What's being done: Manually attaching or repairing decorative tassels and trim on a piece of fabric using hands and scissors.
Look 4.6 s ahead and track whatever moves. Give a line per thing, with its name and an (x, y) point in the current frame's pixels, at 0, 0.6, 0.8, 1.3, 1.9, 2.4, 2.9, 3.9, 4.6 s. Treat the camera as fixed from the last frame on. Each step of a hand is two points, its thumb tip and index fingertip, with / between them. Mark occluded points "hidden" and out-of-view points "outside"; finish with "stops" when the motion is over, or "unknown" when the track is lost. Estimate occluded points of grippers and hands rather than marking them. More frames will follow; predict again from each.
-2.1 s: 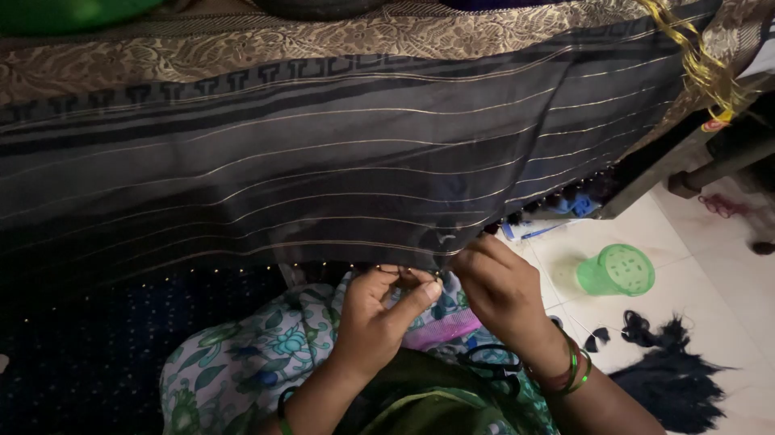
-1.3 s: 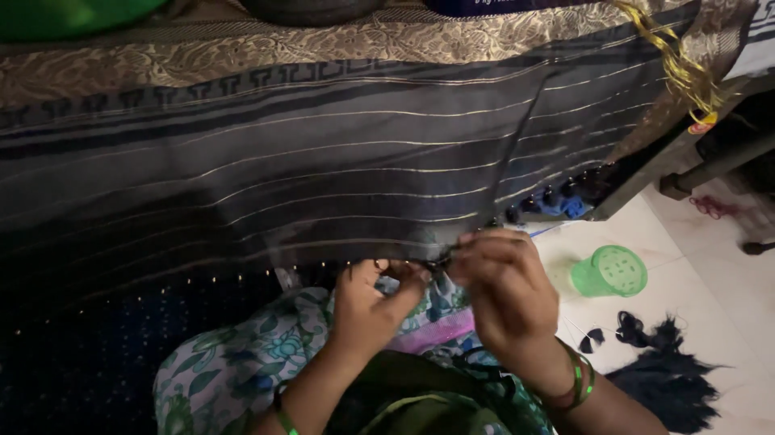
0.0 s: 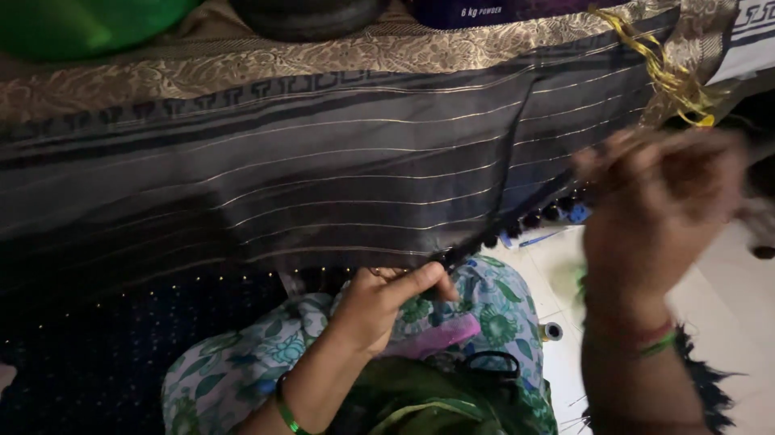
black saree with gold border: (381, 163) (383, 151) (379, 150) (368, 133) (391, 132) (360, 159) (383, 131) (376, 125) (376, 125)
black tassel thread bundle: (509, 220) (561, 184) (550, 205) (419, 312) (414, 250) (420, 271) (407, 282) (419, 267) (413, 276)
pink comb: (434, 337) (434, 337) (434, 337) (434, 337) (434, 337) (434, 337) (430, 353) (524, 274) (507, 264)
left hand: (434, 270)/(443, 283) (422, 266)/(430, 267) (420, 277)/(433, 274) (412, 252)/(427, 251) (402, 254)/(401, 241) (411, 247)/(420, 237) (414, 239)/(431, 252) (422, 238)/(429, 249) (422, 240)/(428, 254)
right hand: (642, 149)/(657, 156) (764, 120)/(719, 122) outside/(719, 146) (476, 357)/(453, 368) (431, 240)/(420, 250) (444, 306)/(435, 295) (445, 364)/(422, 353) (495, 291)/(461, 286) (481, 270)/(456, 264)

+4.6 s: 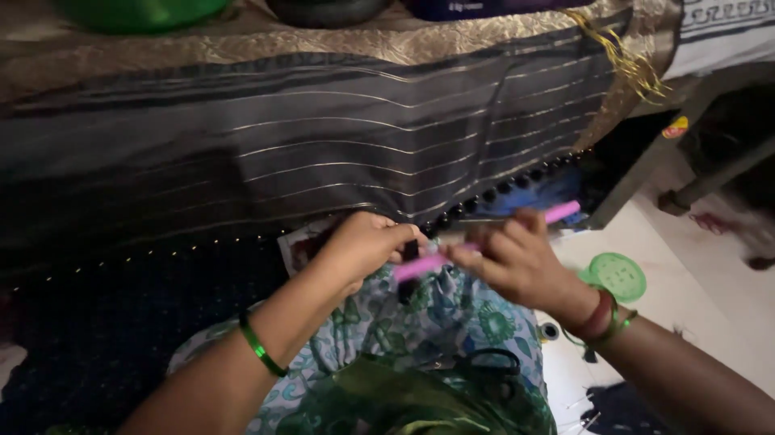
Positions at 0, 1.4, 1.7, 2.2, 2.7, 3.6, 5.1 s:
black saree with gold border: (375, 130) (373, 137) (374, 139) (374, 151) (373, 148) (380, 147) (382, 152)
black tassel thread bundle: (408, 266) (415, 283) (407, 264) (400, 273) (416, 255) (441, 275) (435, 274)
pink comb: (487, 243) (525, 256) (376, 358) stops
gold thread bundle: (624, 60) (624, 60) (624, 60) (624, 60) (624, 60) (624, 60) (556, 88)
left hand: (416, 232)/(422, 246) (410, 239)/(427, 247) (404, 245)/(417, 248) (395, 247)/(386, 231) (418, 266)/(410, 261) (419, 245)/(422, 245) (434, 253)/(439, 257)
right hand: (470, 259)/(445, 251) (515, 262)/(535, 250) (448, 318)/(434, 291) (418, 245)/(409, 257) (439, 239)/(423, 240) (480, 246)/(476, 242) (489, 270)/(482, 266)

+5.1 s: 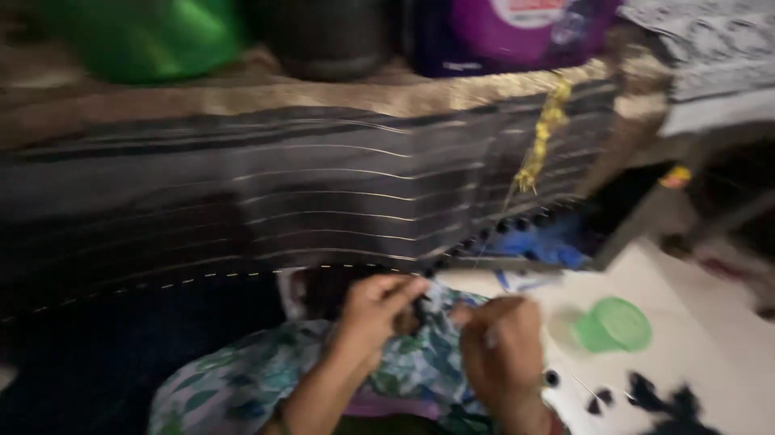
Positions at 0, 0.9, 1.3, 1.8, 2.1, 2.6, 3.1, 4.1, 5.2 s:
black saree with gold border: (369, 181) (341, 170) (347, 171) (345, 172) (352, 171) (350, 169) (350, 171) (341, 173) (345, 185)
black tassel thread bundle: (420, 309) (381, 290) (385, 306) (383, 297) (386, 296) (390, 294) (390, 296) hidden hidden
gold thread bundle: (541, 135) (591, 117) stops
left hand: (420, 287)/(425, 291) (375, 263)/(387, 266) (376, 266)/(390, 271) (379, 266)/(393, 271) (394, 279)/(407, 286) (383, 273)/(397, 278) (383, 279)/(397, 284) (368, 290)/(364, 280) (362, 299)/(357, 288)
right hand: (474, 312)/(466, 309) (531, 312)/(518, 322) (424, 331)/(421, 323) (601, 324)/(552, 336) (408, 328)/(393, 306) (448, 350)/(443, 313) (445, 351)/(437, 328) (375, 273)/(367, 268) (350, 281)/(353, 276)

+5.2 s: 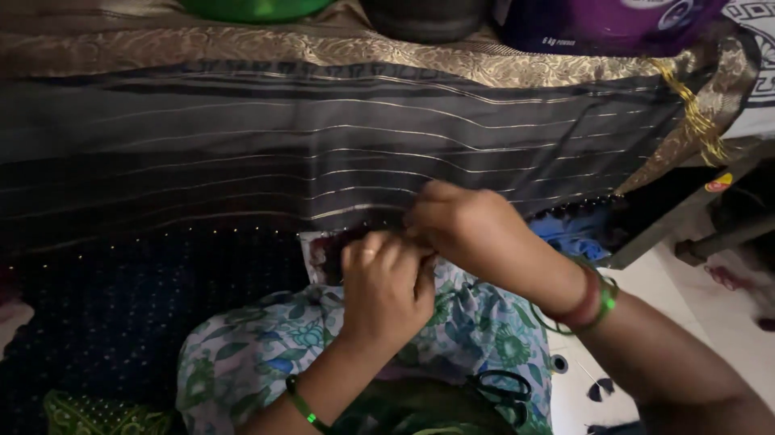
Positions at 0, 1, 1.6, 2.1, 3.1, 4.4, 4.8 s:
black tassel thread bundle: hidden hidden (446, 251) (447, 245) hidden (457, 256) (449, 277)
left hand: (430, 262)/(426, 251) (422, 257)/(427, 245) (447, 264)/(434, 255) (450, 262)/(442, 253) (455, 260)/(450, 253) (469, 282)/(467, 265) (437, 257)/(458, 235)
right hand: (422, 243)/(426, 238) (431, 236)/(424, 227) (460, 247)/(453, 246) (455, 243)/(453, 245) (475, 255)/(471, 244) (464, 268)/(466, 266) (466, 273)/(464, 270)

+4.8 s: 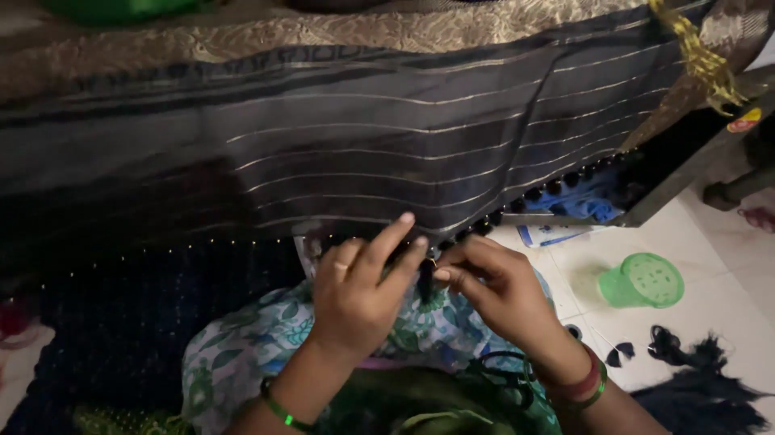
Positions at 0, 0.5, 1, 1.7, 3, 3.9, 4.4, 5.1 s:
black saree with gold border: (394, 143) (380, 145) (371, 144) (366, 150) (387, 146) (370, 141) (370, 137) (372, 132)
black tassel thread bundle: (425, 280) (419, 279) (426, 259) (411, 295) (434, 282) (412, 261) (406, 264) (402, 262)
black-handled scissors: (496, 369) (496, 369) (496, 369) (496, 369) hidden (509, 381) (518, 333) (502, 326)
left hand: (404, 263)/(420, 239) (405, 255)/(397, 260) (422, 269)/(421, 265) (405, 268)/(401, 263) (412, 259)/(406, 264) (416, 244)/(408, 243) (399, 235)/(394, 237) (404, 223)/(392, 202)
right hand: (443, 275)/(442, 271) (453, 269)/(429, 259) (447, 282)/(440, 270) (425, 277)/(408, 257) (457, 263)/(461, 264) (554, 416)/(541, 386) (552, 401)/(556, 389) (533, 364)/(551, 349)

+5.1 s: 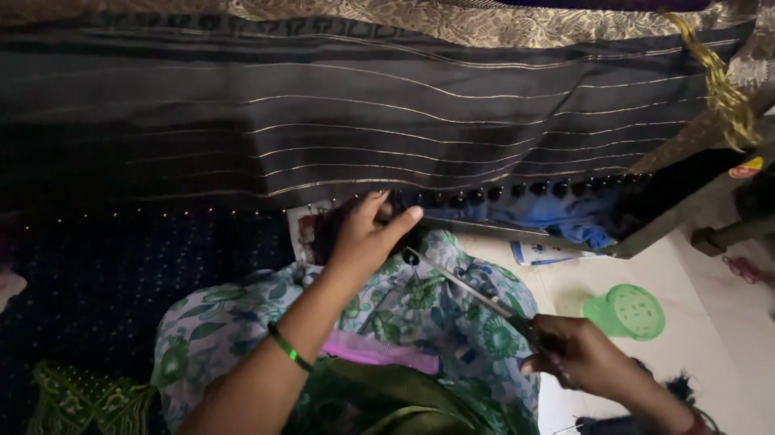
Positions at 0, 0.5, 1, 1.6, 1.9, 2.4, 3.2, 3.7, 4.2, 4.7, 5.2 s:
black saree with gold border: (406, 115) (411, 117) (417, 117) (404, 111) (404, 111) (404, 111) (404, 111) (404, 111) (404, 111) (384, 112) (389, 123)
black tassel thread bundle: (408, 251) (413, 248) (419, 248) (400, 266) (378, 296) (354, 293) (485, 285) (520, 274) (509, 287) (470, 289) (424, 270)
black-handled scissors: (509, 317) (525, 262) (478, 232) (495, 283) (492, 367) (476, 365) stops
left hand: (416, 213)/(405, 192) (419, 223)/(423, 220) (423, 231)/(433, 234) (399, 254)/(406, 257) (371, 307)/(381, 314) (330, 286)/(341, 287) (485, 304)/(481, 306) (441, 301)/(442, 243) (401, 284)/(413, 257) (412, 208)/(410, 196) (401, 227)/(404, 227)
right hand: (522, 366)/(541, 354) (537, 320)/(564, 290) (505, 294)/(524, 247) (535, 334)/(537, 303) (527, 378)/(507, 365) (393, 294)/(387, 281) (497, 284)/(499, 272) (525, 278)/(513, 265) (624, 239)/(623, 234) (516, 256)/(512, 249) (439, 251)/(440, 238)

